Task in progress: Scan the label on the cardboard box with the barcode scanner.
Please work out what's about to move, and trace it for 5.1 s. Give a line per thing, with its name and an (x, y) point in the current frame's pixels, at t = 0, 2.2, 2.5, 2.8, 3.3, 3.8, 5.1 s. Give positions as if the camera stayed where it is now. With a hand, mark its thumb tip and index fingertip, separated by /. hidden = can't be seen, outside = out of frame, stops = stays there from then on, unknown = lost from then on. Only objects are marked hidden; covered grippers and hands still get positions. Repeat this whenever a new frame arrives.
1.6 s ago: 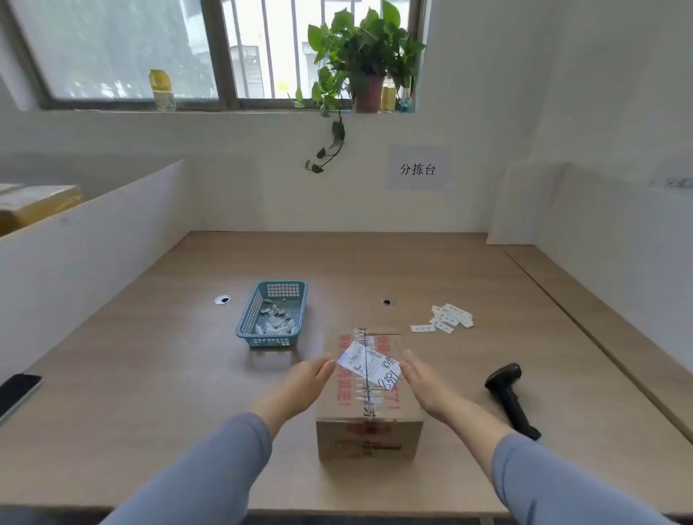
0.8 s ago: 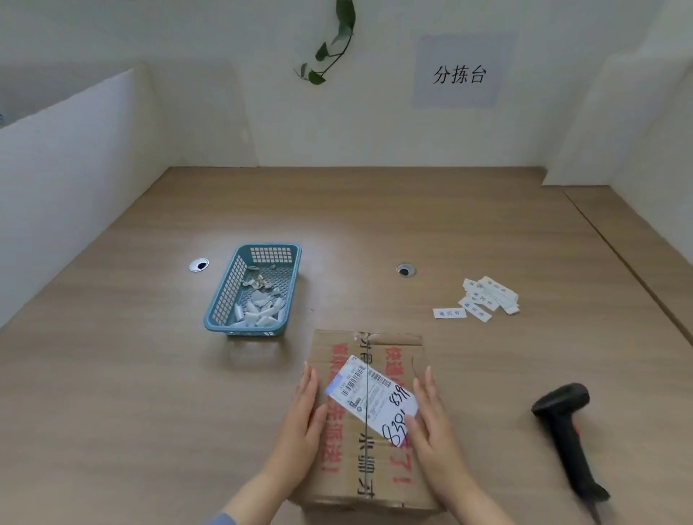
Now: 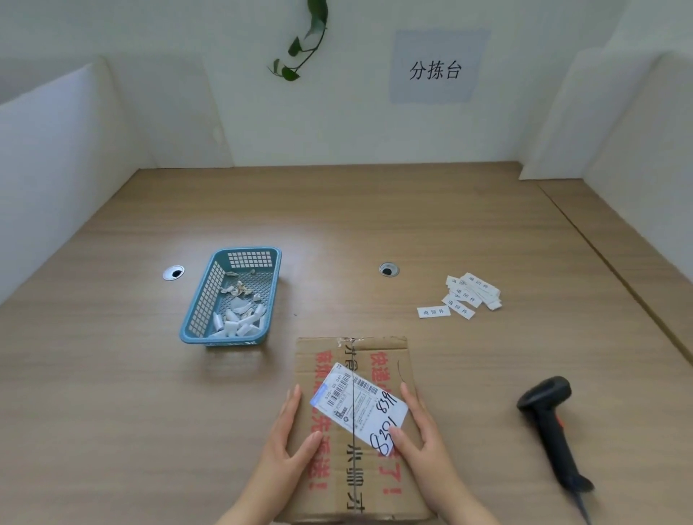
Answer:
black barcode scanner: (550, 429) (546, 420) (544, 416) (543, 414) (549, 413) (484, 374) (398, 392)
left hand: (323, 436)/(306, 385) (318, 431)/(304, 384) (231, 364)/(215, 328) (318, 434)/(308, 387) (319, 434)/(313, 393) (326, 434)/(315, 394) (317, 431)/(299, 385)
right hand: (386, 429)/(396, 385) (528, 421)/(559, 405) (524, 426)/(554, 409) (531, 429)/(551, 411) (533, 424)/(546, 417) (471, 391)/(472, 386) (394, 422)/(395, 418)

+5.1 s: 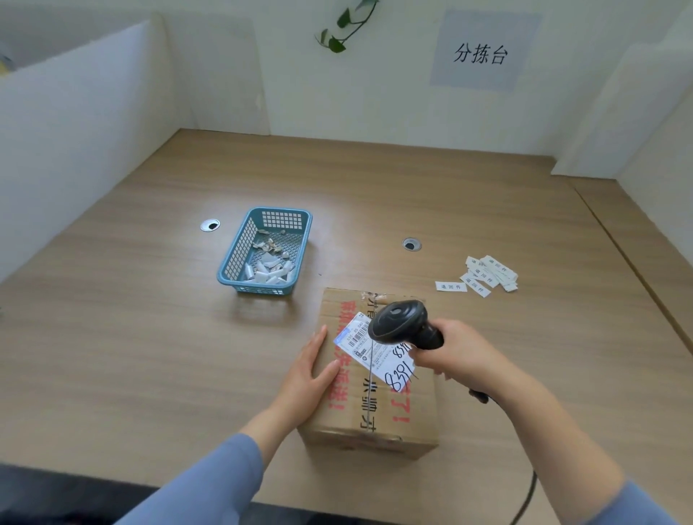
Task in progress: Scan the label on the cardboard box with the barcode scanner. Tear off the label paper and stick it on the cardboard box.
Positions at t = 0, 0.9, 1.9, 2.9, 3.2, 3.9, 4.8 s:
black barcode scanner: (419, 331) (423, 331) (457, 328) (524, 347) (542, 367) (548, 376) (552, 389)
left hand: (339, 363)/(325, 326) (340, 363)/(325, 326) (339, 366)/(333, 328) (338, 370)/(333, 330) (339, 370)/(342, 332) (340, 369)/(345, 334) (340, 369)/(336, 330)
right hand: (413, 354)/(415, 351) (413, 355)/(416, 349) (430, 346)/(429, 327) (505, 359)/(513, 350) (515, 374)/(539, 371) (527, 383)/(557, 381) (500, 368)/(526, 357)

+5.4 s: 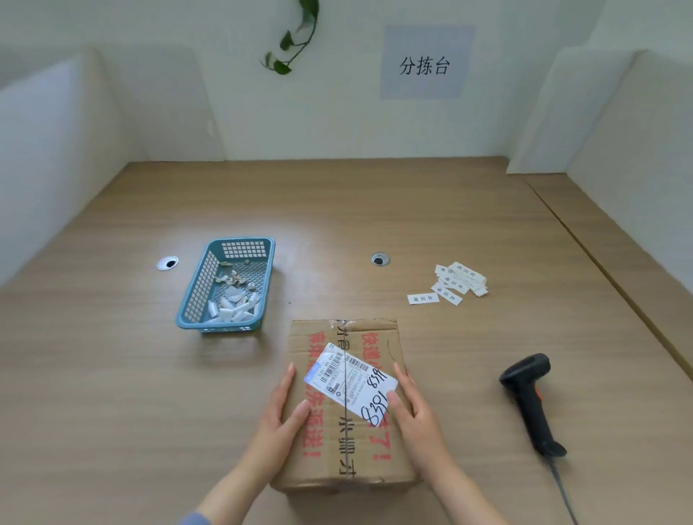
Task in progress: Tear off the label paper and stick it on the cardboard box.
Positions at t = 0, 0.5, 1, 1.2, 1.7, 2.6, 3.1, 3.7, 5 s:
small white printed sticker: (423, 299) (423, 299) (423, 299) (423, 299) (423, 299) (416, 298) (413, 301) (394, 290) (343, 342)
left hand: (311, 405)/(296, 365) (309, 404)/(295, 366) (308, 403)/(295, 365) (311, 402)/(296, 364) (310, 403)/(298, 363) (305, 408)/(305, 362) (315, 399)/(300, 359) (311, 400)/(299, 362) (302, 390)/(285, 357)
right hand: (386, 393)/(389, 362) (384, 397)/(390, 364) (385, 397)/(391, 364) (384, 398)/(390, 364) (424, 310)/(427, 298) (420, 300)/(427, 292) (418, 303)/(422, 302) (403, 295)/(397, 291) (356, 347)/(354, 337)

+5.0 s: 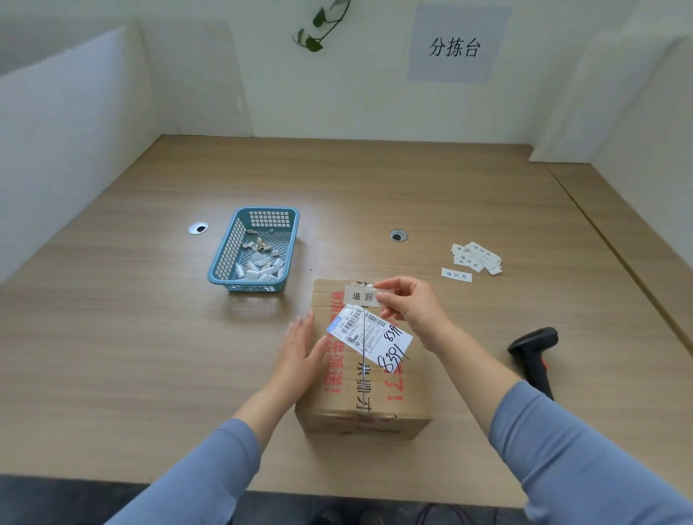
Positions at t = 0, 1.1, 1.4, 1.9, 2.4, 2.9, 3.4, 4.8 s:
small white printed sticker: (365, 296) (362, 303) (362, 304) (347, 303) (350, 301) stops
left hand: (324, 337)/(310, 310) (342, 308)/(344, 313) (343, 308)/(345, 314) (345, 306)/(345, 311) (351, 305)/(349, 310) (350, 305)/(348, 309) (348, 304)/(347, 307) (350, 301)/(349, 304)
right hand: (377, 299)/(375, 291) (374, 303)/(369, 294) (369, 306)/(372, 288) (349, 306)/(350, 302) (350, 306)/(343, 302) stops

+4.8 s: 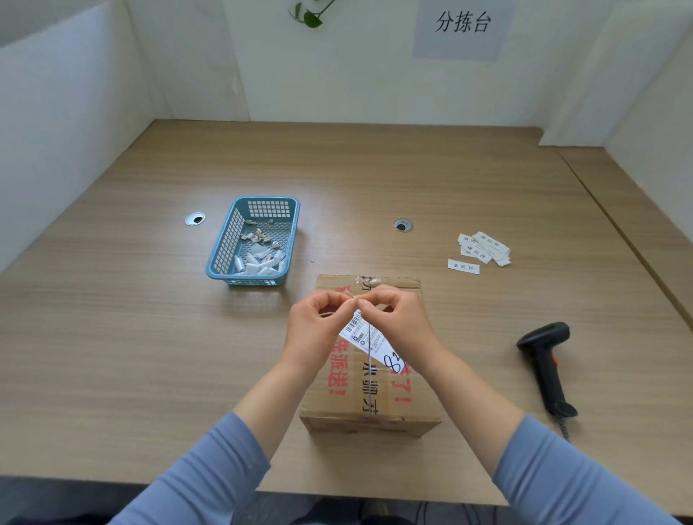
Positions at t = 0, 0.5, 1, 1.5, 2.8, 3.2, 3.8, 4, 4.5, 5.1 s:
small white printed sticker: (356, 299) (360, 299) (396, 278) (379, 285) (377, 262) (372, 257) (362, 267) (359, 267) (349, 259) (339, 279)
translucent sticker backing paper: hidden hidden (297, 284) (267, 268) hidden hidden hidden hidden hidden hidden
left hand: (356, 301)/(354, 304) (356, 301)/(356, 305) (297, 291)/(298, 293) (256, 268)/(259, 266) (366, 265)/(375, 263) (367, 261)/(365, 267) (342, 267)/(342, 265) (339, 268)/(338, 267) (329, 260)/(326, 259) (321, 280)/(307, 273)
right hand: (357, 303)/(349, 306) (365, 299)/(360, 305) (415, 278)/(408, 286) (399, 283)/(392, 291) (385, 264)/(375, 267) (358, 279)/(358, 267) (380, 265)/(381, 273) (378, 263)/(379, 270) (367, 259)/(369, 261) (355, 275)/(366, 262)

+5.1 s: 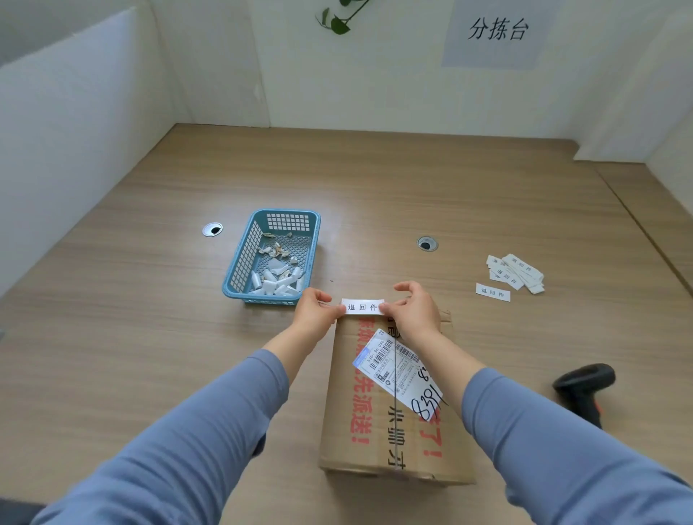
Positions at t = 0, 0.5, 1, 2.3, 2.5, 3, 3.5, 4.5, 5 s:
left hand: (344, 308)/(328, 300) (344, 301)/(334, 296) (343, 304)/(334, 298) (354, 297)/(340, 309) (354, 297)/(339, 308) (341, 298)/(339, 312) (359, 292)/(339, 310) (344, 312)/(348, 323) (367, 349)/(364, 327)
right hand: (380, 305)/(392, 290) (385, 305)/(389, 292) (388, 305)/(386, 294) (365, 297)/(400, 286) (367, 298)/(400, 288) (386, 300)/(401, 288) (369, 295)/(400, 293) (395, 305)/(407, 284) (406, 335)/(424, 305)

